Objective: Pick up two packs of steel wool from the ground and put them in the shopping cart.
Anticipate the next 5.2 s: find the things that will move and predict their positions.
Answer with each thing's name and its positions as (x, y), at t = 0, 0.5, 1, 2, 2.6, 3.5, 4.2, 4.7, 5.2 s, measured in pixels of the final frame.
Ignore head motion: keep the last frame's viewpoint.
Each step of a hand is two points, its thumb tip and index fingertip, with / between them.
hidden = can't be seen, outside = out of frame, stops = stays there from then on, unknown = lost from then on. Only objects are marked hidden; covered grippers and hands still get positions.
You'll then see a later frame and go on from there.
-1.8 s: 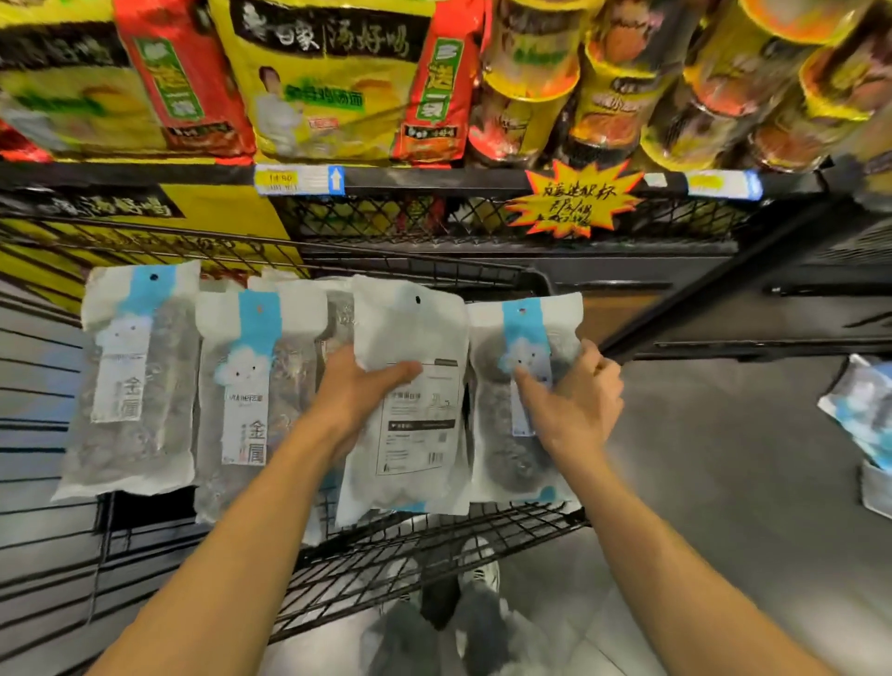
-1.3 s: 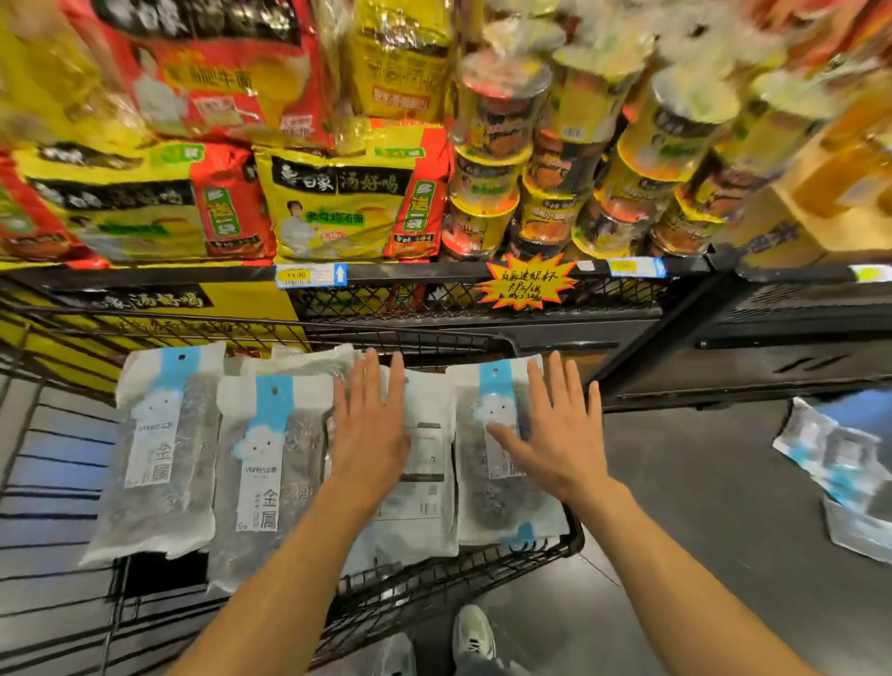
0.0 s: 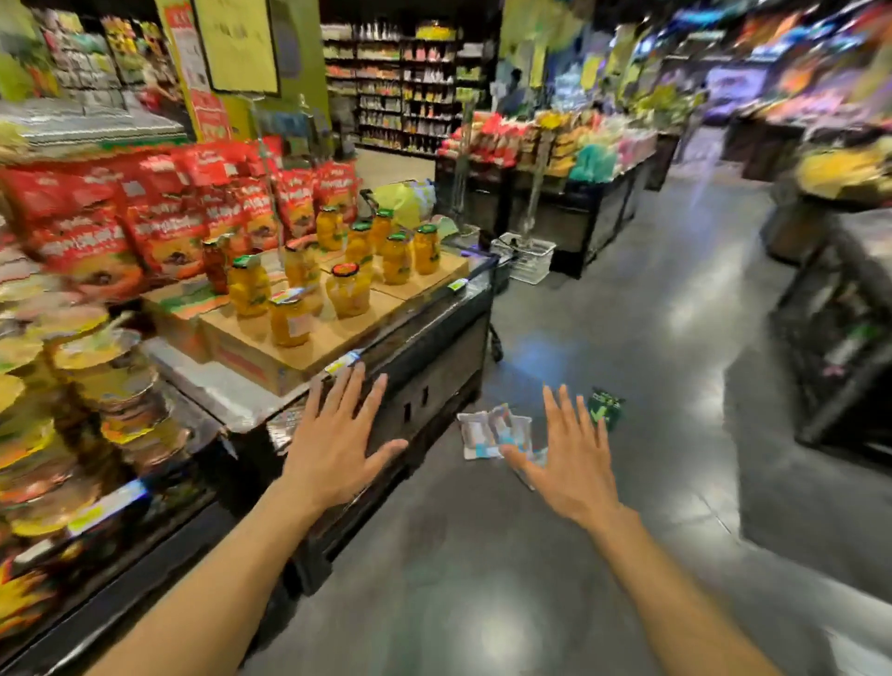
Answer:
white and blue steel wool pack: (530, 468) (530, 468) (530, 468) (530, 468) (530, 468) (538, 466) (560, 447) (557, 448) (562, 440)
white and blue steel wool pack: (503, 429) (503, 429) (503, 429) (503, 429) (503, 429) (503, 429) (507, 427) (524, 432) (524, 422)
left hand: (404, 435)/(381, 376) (542, 336)/(526, 304) (573, 302)/(557, 280) (553, 351)/(543, 340) (528, 420)/(521, 404) (506, 427)/(493, 416) (515, 425)/(499, 426) (530, 425)/(511, 430) (526, 426)/(523, 420)
right hand: (507, 443)/(548, 387) (618, 345)/(666, 322) (633, 310)/(667, 299) (579, 354)/(598, 356) (547, 425)/(562, 415) (534, 460)/(538, 463) (555, 444)/(558, 443) (554, 444)/(556, 443) (559, 436)/(563, 435)

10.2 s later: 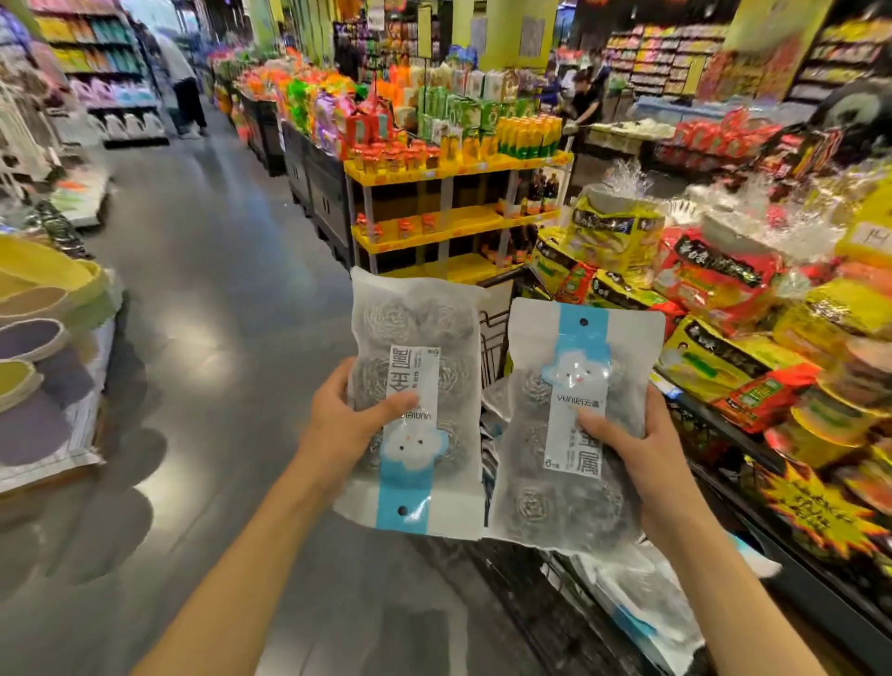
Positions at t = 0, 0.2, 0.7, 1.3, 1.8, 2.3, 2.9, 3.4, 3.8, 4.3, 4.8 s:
white and blue steel wool pack: (574, 425) (579, 384) (603, 375) (589, 395) (591, 420) (566, 412) (555, 427) (555, 427) hidden hidden hidden
white and blue steel wool pack: (415, 404) (452, 358) (516, 327) (523, 351) (530, 376) (529, 361) (525, 362) (525, 362) hidden hidden hidden
left hand: (414, 397)/(392, 369) (454, 351)/(436, 324) (519, 322)/(513, 307) (525, 347)/(528, 336) (539, 370)/(535, 361) (547, 356)/(557, 330) (550, 324)/(571, 302) (694, 392)/(748, 357) outside unknown
right hand: (581, 413)/(610, 369) (585, 374)/(612, 342) (609, 364)/(647, 355) (593, 383)/(625, 379) (597, 405)/(631, 407) (575, 394)/(615, 402) (591, 349)/(648, 345) (784, 448)/outside unknown

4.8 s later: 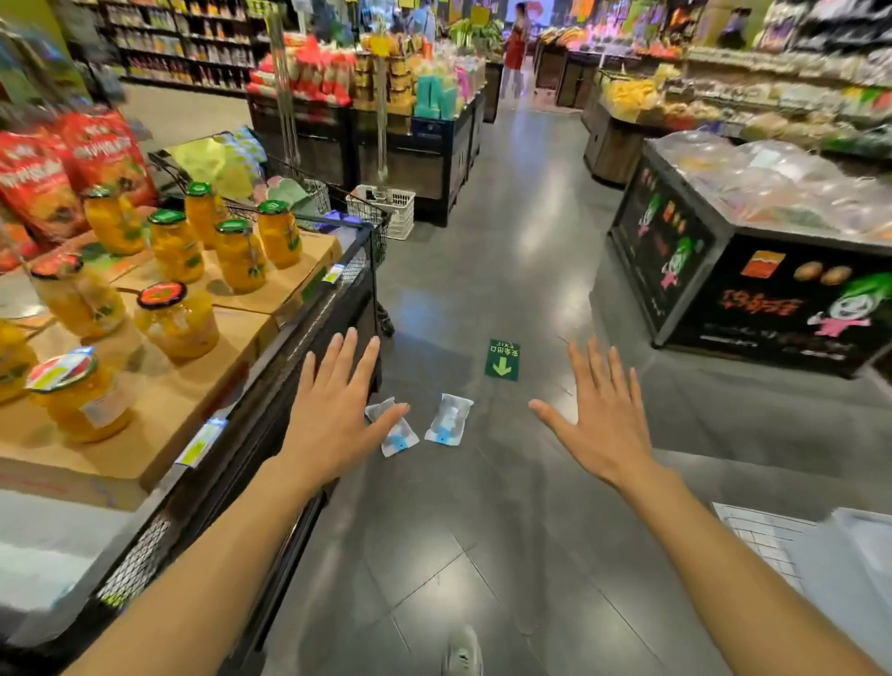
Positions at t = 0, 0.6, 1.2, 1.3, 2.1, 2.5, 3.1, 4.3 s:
white and blue steel wool pack: (393, 428) (393, 428) (393, 428) (393, 428) (393, 428) (393, 428) (392, 425) (431, 295)
white and blue steel wool pack: (449, 420) (449, 420) (449, 420) (449, 420) (449, 420) (449, 420) (435, 415) (481, 301)
left hand: (403, 399)/(370, 336) (438, 275)/(415, 242) (413, 243)/(398, 225) (413, 247)/(398, 232) (414, 386)/(403, 370) (404, 398)/(390, 385) (390, 410)/(374, 422) (437, 289)/(432, 283)
right hand: (538, 399)/(575, 339) (511, 262)/(533, 242) (468, 237)/(491, 227) (465, 244)/(485, 234) (444, 387)/(456, 369) (456, 400)/(474, 400) (436, 412)/(438, 411) (482, 296)/(484, 299)

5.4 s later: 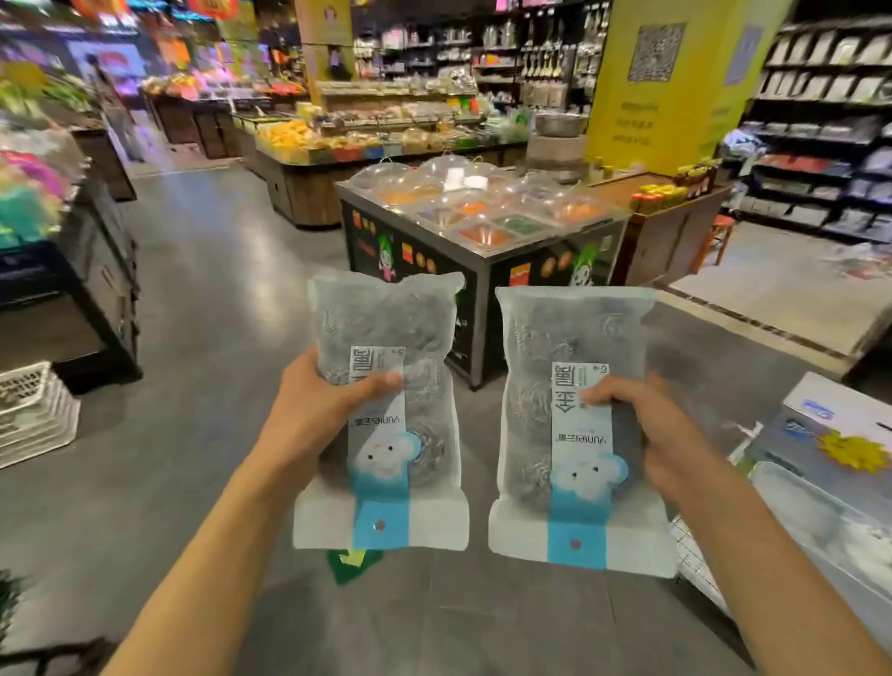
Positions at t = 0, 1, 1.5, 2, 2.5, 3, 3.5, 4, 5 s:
white and blue steel wool pack: (381, 411) outside hidden hidden hidden hidden hidden hidden hidden
white and blue steel wool pack: (580, 426) outside hidden hidden hidden hidden hidden hidden hidden
left hand: (400, 384)/(380, 362) outside unknown

